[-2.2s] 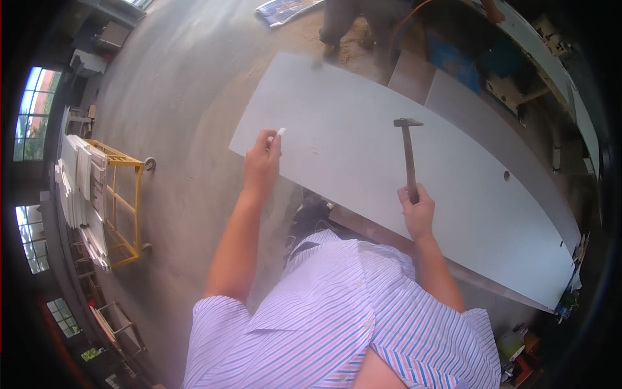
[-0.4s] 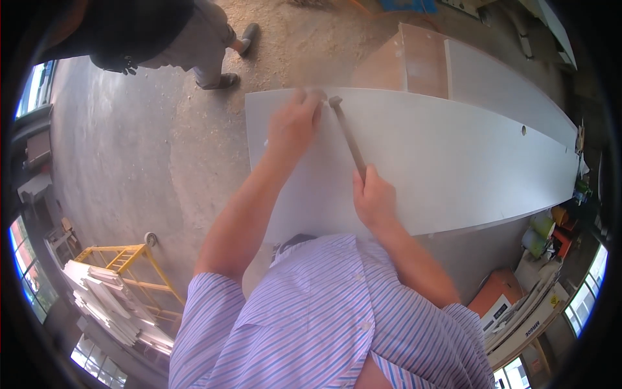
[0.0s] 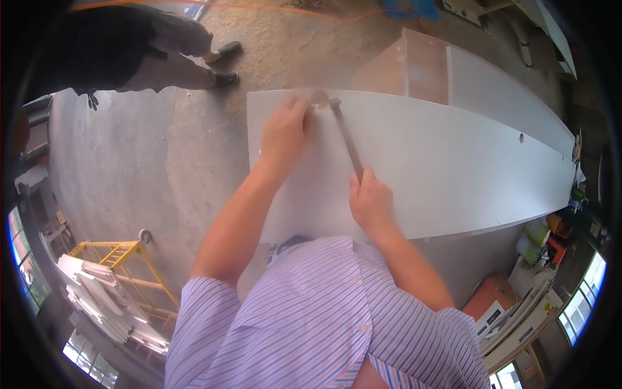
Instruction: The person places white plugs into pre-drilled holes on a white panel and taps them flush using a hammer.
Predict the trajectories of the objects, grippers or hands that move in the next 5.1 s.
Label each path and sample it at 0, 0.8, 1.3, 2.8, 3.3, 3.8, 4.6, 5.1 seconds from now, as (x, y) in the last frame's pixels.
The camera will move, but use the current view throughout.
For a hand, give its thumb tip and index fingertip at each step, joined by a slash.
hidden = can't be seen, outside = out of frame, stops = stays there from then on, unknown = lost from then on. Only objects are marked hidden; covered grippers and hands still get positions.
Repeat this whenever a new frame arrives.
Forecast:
hammer with wooden handle: (348, 139) (355, 136) (341, 136) (339, 133) (364, 132) (420, 192) (354, 138) (332, 121)
strip of white plugs: hidden hidden (252, 145) (263, 126) (261, 134) (269, 140) (250, 182) (254, 180)
left hand: (312, 110)/(309, 108) (300, 108)/(295, 107) (301, 109)/(296, 109) (263, 130)/(260, 132) (310, 122)/(304, 117) (308, 128)/(305, 122) (254, 182)/(251, 180) (250, 181)/(256, 185)
right hand: (353, 175)/(362, 180) (354, 170)/(363, 178) (342, 167)/(352, 174) (341, 167)/(350, 170) (362, 169)/(369, 173) (410, 220)/(412, 225) (371, 172)/(378, 169) (340, 149)/(351, 148)

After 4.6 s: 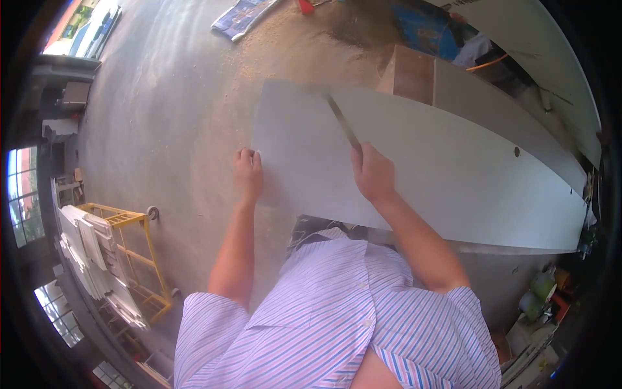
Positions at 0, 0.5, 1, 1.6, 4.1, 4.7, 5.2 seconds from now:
hammer with wooden handle: (343, 122) (337, 114) (336, 112) (346, 116) (494, 311) (496, 317) (501, 321)
left hand: (259, 152)/(257, 153) (257, 154)/(261, 160) (256, 155)/(260, 161) (256, 155)/(259, 160) (474, 284)/(470, 278) (480, 300)/(475, 295) (485, 308)/(482, 303)
right hand: (355, 153)/(363, 154) (334, 135)/(343, 136) (335, 136)/(345, 138) (349, 143)/(360, 145) (458, 314)/(456, 316) (477, 320)/(473, 324) (485, 325)/(480, 327)

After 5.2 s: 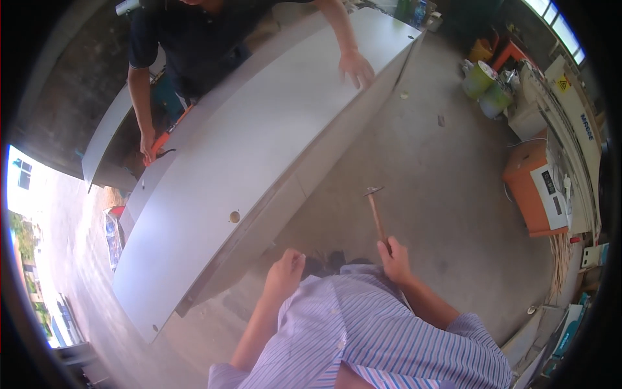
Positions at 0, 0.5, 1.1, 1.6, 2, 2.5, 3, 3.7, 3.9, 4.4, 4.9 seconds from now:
hammer with wooden handle: (378, 219) (327, 215) (268, 233) (274, 231) (263, 229) (247, 184) (139, 171) stops
strip of white plugs: hidden (256, 244) (217, 247) (224, 259) (216, 258) (212, 257) (188, 261) stops
left hand: (303, 258)/(299, 257) (257, 248)/(256, 249) (226, 235)/(224, 233) (234, 245)/(231, 242) (225, 243)/(220, 242) (217, 243)/(214, 242) (194, 249)/(191, 246) stops
right hand: (379, 244)/(386, 248) (344, 236)/(352, 242) (292, 256)/(304, 259) (309, 249)/(316, 256) (305, 246)/(313, 253) (274, 223)/(276, 213) (316, 244)/(318, 237) (371, 231)/(373, 229) (366, 229)/(369, 225) (370, 231)/(374, 227) (365, 232)/(370, 229)

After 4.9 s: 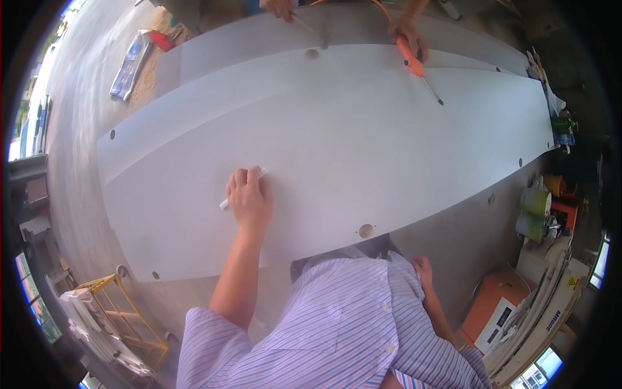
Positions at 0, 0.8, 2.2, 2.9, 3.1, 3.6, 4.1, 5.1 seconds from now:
hammer with wooden handle: (305, 25) (305, 25) (305, 25) (305, 25) (305, 25) (305, 25) (305, 25) (524, 163)
strip of white plugs: (244, 189) (246, 184) (295, 170) (301, 171) (302, 167) (298, 160) (341, 153) (454, 199)
long white panel with drilled holes: (337, 156) (337, 156) (415, 134) (404, 127) (400, 123) (389, 103) (375, 102) (373, 107)
left hand: (261, 179)/(259, 172) (263, 176)/(259, 169) (303, 170)/(293, 171) (312, 159)/(297, 158) (313, 156)/(299, 157) (312, 139)/(299, 142) (360, 135)/(348, 133) (456, 201)/(450, 199)
right hand: (411, 261)/(414, 259) (408, 257)/(411, 255) (482, 179)/(479, 178) (479, 178)/(475, 178) (479, 177)/(475, 178) (477, 167)/(470, 172) (490, 163)/(486, 165) (527, 181)/(527, 171)

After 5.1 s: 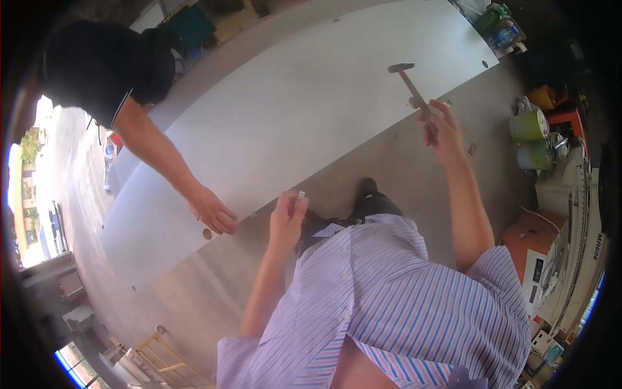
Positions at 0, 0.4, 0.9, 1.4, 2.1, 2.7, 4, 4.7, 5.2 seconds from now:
hammer with wooden handle: (416, 95) (481, 111) (459, 62) (448, 45) (441, 73) (447, 73) (431, 85) (423, 93) (434, 85)
strip of white plugs: (300, 196) (384, 116) (362, 124) (341, 132) (375, 85) (383, 80) (378, 88) (371, 100) (369, 113)
long white panel with drilled holes: (282, 131) (282, 131) (346, 66) (333, 56) (343, 53) stops
left hand: (300, 198)/(297, 198) (385, 121)/(377, 123) (385, 120)/(369, 111) (378, 111)/(365, 99) (377, 88)/(371, 91) (390, 80)/(383, 83) (396, 85)/(394, 84) (389, 88)/(386, 89) (379, 103)/(377, 103)
right hand: (431, 116)/(430, 101) (470, 139)/(469, 141) (450, 88)/(453, 89) (445, 76)/(449, 77) (445, 104)/(446, 101) (452, 105)/(450, 101) (440, 109)/(444, 110) (436, 119)/(439, 117) (440, 111)/(443, 110)

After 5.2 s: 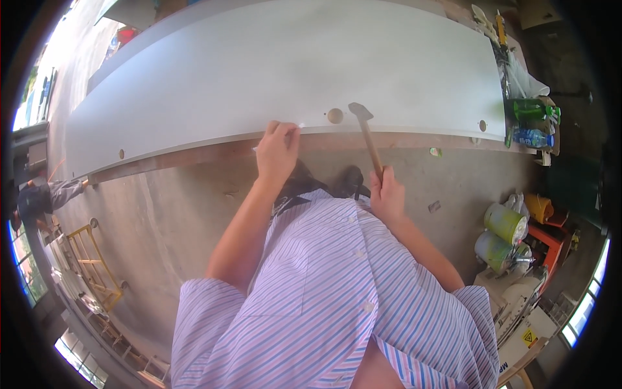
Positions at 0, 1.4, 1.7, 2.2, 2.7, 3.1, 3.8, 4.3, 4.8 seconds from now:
hammer with wooden handle: (371, 145) (378, 151) (384, 150) (376, 150) (370, 151) (380, 151) (381, 143) (392, 145) (372, 104)
strip of white plugs: (279, 137) (362, 160) (363, 159) hidden hidden hidden (307, 158) (312, 146) (315, 127)
left hand: (298, 131)/(296, 130) (357, 145)/(344, 121) (357, 146)/(344, 120) (353, 149)/(340, 122) (351, 148)/(341, 125) (352, 148)/(340, 124) (355, 143)/(345, 118) (350, 147)/(343, 118) (351, 131)/(344, 112)
right hand: (371, 174)/(378, 174) (375, 180)/(382, 183) (377, 180)/(384, 182) (375, 177)/(380, 176) (373, 181)/(379, 180) (374, 179)/(381, 179) (377, 176)/(384, 176) (389, 175)/(392, 174) (378, 139)/(384, 131)

